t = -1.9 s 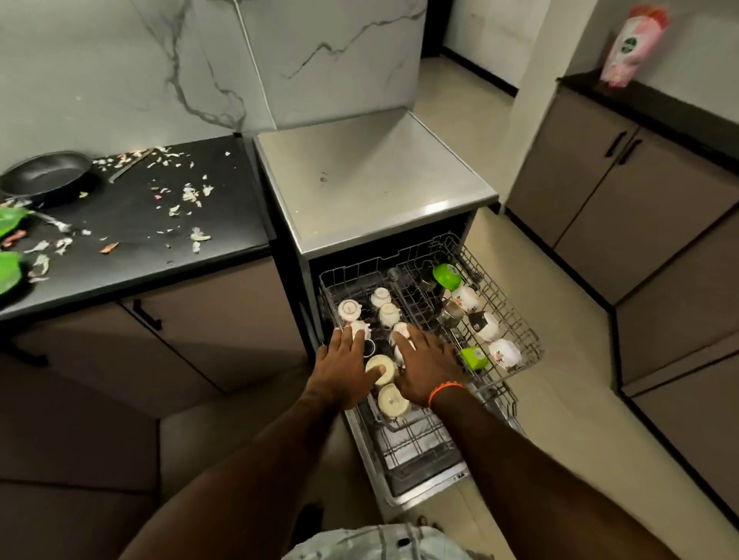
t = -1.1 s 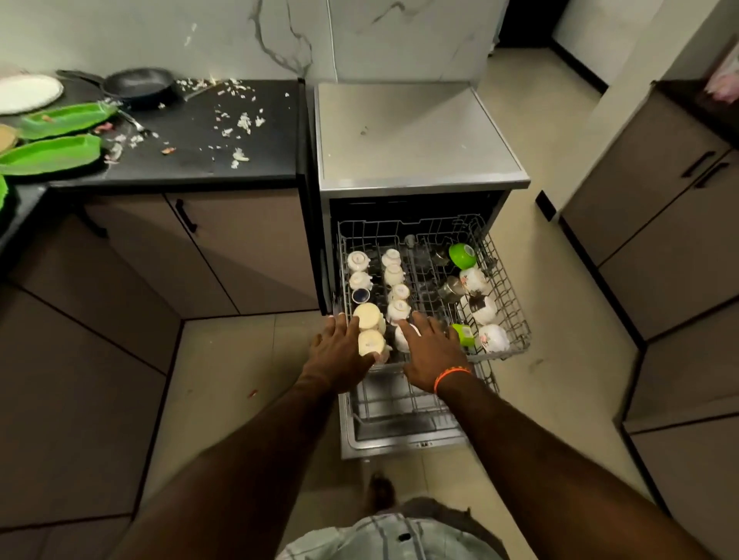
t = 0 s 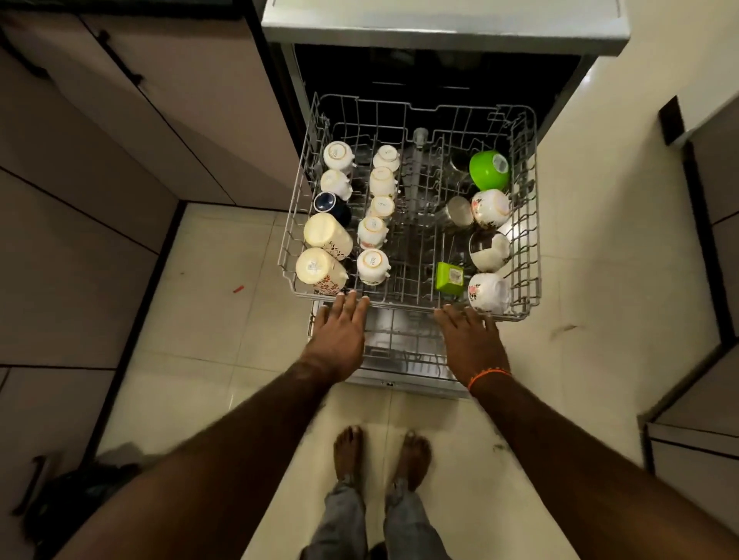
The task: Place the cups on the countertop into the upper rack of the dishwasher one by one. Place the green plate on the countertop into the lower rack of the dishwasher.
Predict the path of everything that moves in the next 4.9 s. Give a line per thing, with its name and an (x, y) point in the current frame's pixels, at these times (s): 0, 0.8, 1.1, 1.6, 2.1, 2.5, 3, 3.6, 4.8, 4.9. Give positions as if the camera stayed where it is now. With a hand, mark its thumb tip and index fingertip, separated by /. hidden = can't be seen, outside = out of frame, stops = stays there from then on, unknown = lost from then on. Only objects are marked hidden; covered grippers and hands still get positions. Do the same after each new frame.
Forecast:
upper dishwasher rack with cups: (413, 210) (411, 202) (415, 173) (422, 134) (418, 134) (421, 130) (424, 135) (419, 121) stops
left hand: (363, 333)/(361, 295) (349, 297)/(371, 271) (368, 244)/(378, 213) (377, 182)/(380, 145) (378, 140)/(384, 133) (382, 119)/(381, 111) (392, 127)/(388, 101) (406, 121)/(389, 72) (325, 270)/(266, 197) (288, 283)/(227, 214)
right hand: (454, 337)/(437, 310) (457, 304)/(440, 286) (460, 260)/(444, 239) (453, 194)/(459, 161) (458, 156)/(452, 144) (458, 118)/(451, 119) (458, 137)/(465, 99) (461, 120)/(471, 70) (382, 256)/(375, 188) (346, 268)/(337, 200)

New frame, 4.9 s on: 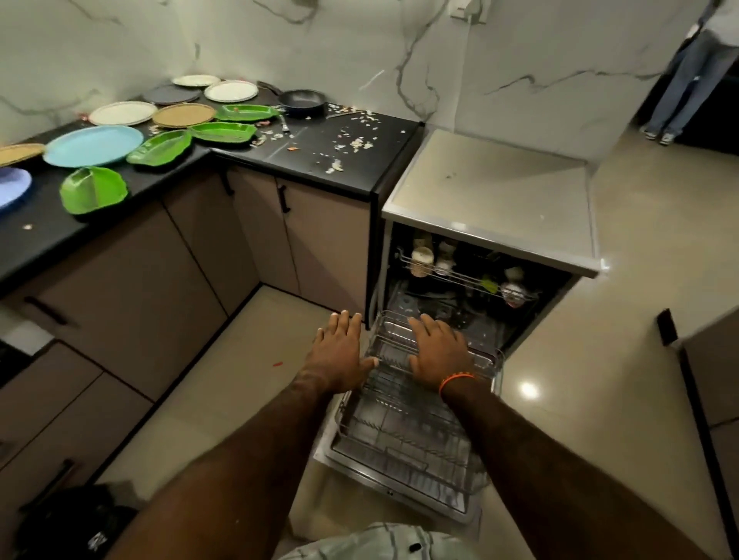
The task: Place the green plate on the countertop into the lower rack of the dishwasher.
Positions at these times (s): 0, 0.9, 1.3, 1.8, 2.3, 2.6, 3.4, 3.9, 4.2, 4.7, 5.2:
green leaf-shaped plate: (223, 133) (223, 133) (223, 133) (223, 133) (223, 133) (223, 133) (229, 139) (238, 130) (245, 124) (274, 141) (330, 194)
left hand: (377, 355)/(354, 309) (196, 326)/(174, 290) (191, 278)/(173, 249) (213, 218)/(196, 196) (216, 163)/(206, 146) (210, 141)/(202, 127) (215, 136)/(216, 124) (220, 131)/(210, 103) (221, 107)/(223, 96) (252, 118)/(256, 118) (321, 165)/(325, 167)
right hand: (411, 357)/(414, 317) (231, 324)/(236, 290) (227, 276)/(231, 248) (244, 225)/(247, 203) (239, 173)/(244, 155) (236, 150)/(244, 135) (248, 128)/(246, 121) (257, 116)/(253, 107) (266, 112)/(263, 105) (298, 138)/(299, 129) (349, 201)/(356, 199)

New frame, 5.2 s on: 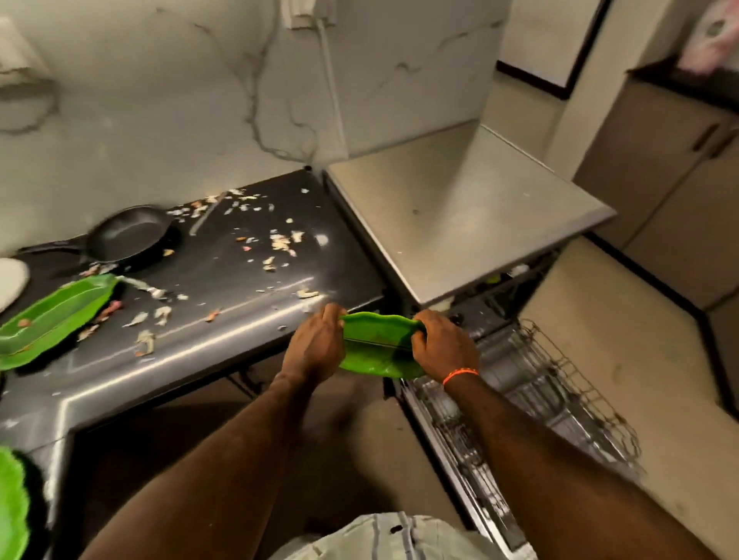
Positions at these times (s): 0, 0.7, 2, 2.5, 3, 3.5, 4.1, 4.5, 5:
green leaf-shaped plate: (379, 344) (550, 386) (620, 407) (603, 411) (597, 407) stops
left hand: (340, 321)/(341, 317) (527, 349)/(529, 350) (598, 380)/(599, 383) (583, 387)/(592, 383) (586, 394)/(593, 372) (605, 388)/(617, 360) (569, 367)/(581, 336) (539, 351)/(533, 317) (473, 377)/(446, 341)
right hand: (418, 335)/(416, 324) (590, 411)/(586, 402) (646, 439)/(646, 432) (634, 441)/(635, 433) (615, 443)/(636, 435) (625, 422)/(658, 414) (600, 407)/(630, 388) (586, 391)/(606, 364) (527, 388)/(521, 353)

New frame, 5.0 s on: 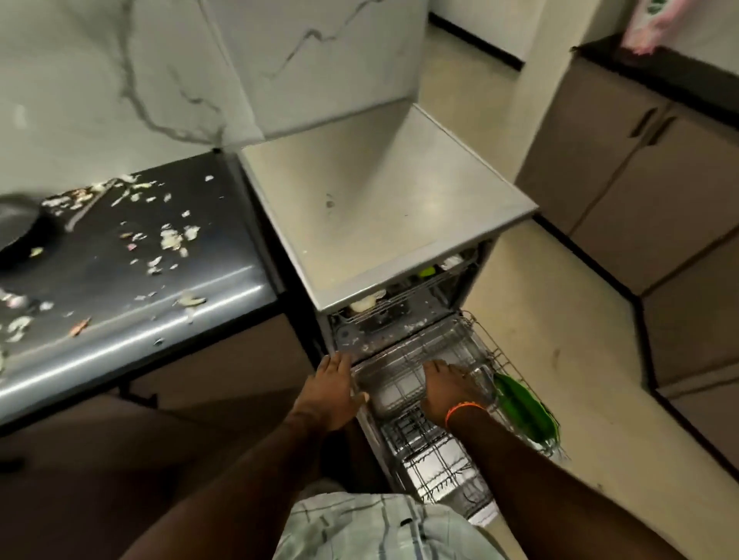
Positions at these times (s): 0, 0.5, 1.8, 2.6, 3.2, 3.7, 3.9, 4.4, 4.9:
green leaf-shaped plate: hidden outside outside outside outside outside outside (110, 472) (283, 445)
left hand: (367, 391)/(347, 350) (232, 437)/(191, 406) outside outside outside outside outside (80, 437)/(96, 410) (242, 429)/(250, 410)
right hand: (426, 399)/(426, 360) (289, 421)/(276, 373) outside outside outside outside outside (151, 432)/(142, 429) (343, 426)/(330, 413)

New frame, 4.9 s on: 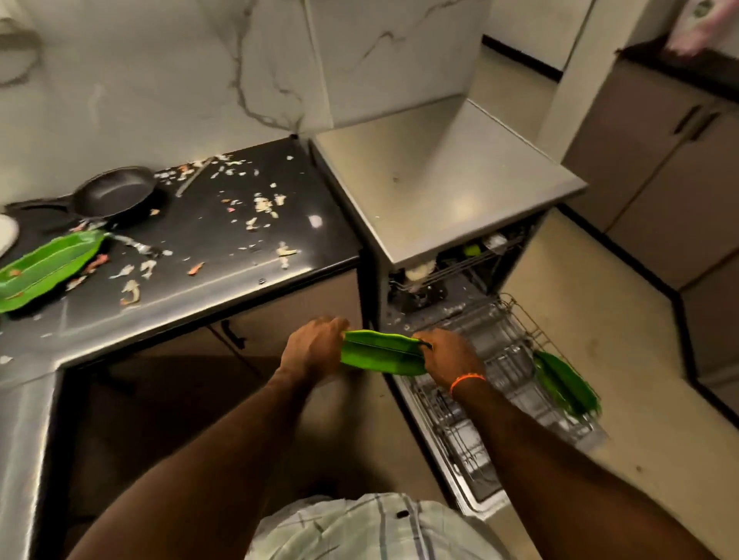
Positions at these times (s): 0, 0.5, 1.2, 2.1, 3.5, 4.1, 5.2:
green leaf-shaped plate: (382, 352) (491, 346) (569, 362) (563, 383) (570, 344) (570, 344) hidden
left hand: (344, 342)/(348, 330) (467, 316)/(470, 316) (553, 328)/(551, 333) (554, 357)/(553, 359) (573, 331)/(587, 305) (540, 315)/(547, 280) (398, 320)/(360, 285)
right hand: (424, 349)/(411, 341) (534, 365)/(524, 355) (597, 399)/(596, 387) (587, 407)/(586, 403) (581, 359)/(617, 351) (562, 334)/(594, 313) (420, 326)/(413, 278)

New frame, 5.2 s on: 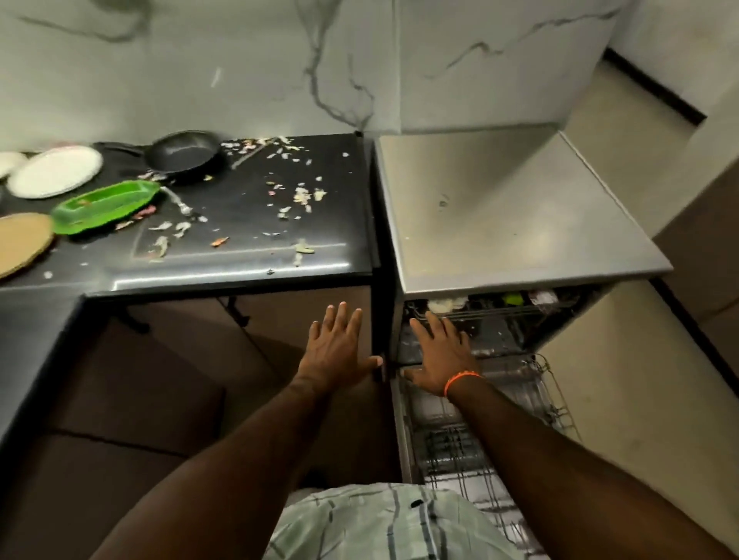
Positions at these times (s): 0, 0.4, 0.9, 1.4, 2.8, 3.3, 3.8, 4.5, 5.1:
green leaf-shaped plate: hidden outside outside outside outside outside (137, 384) (324, 359) (447, 381)
left hand: (380, 356)/(356, 306) (260, 354)/(221, 313) (128, 376)/(77, 347) (64, 365)/(14, 347) outside outside (73, 397)/(82, 386) (283, 350)/(289, 342) (428, 345)/(434, 345)
right hand: (403, 370)/(414, 316) (294, 363)/(300, 308) (176, 372)/(172, 319) (108, 353)/(88, 312) outside (8, 385)/outside (163, 349)/(157, 351) (358, 340)/(356, 338) (489, 399)/(486, 399)

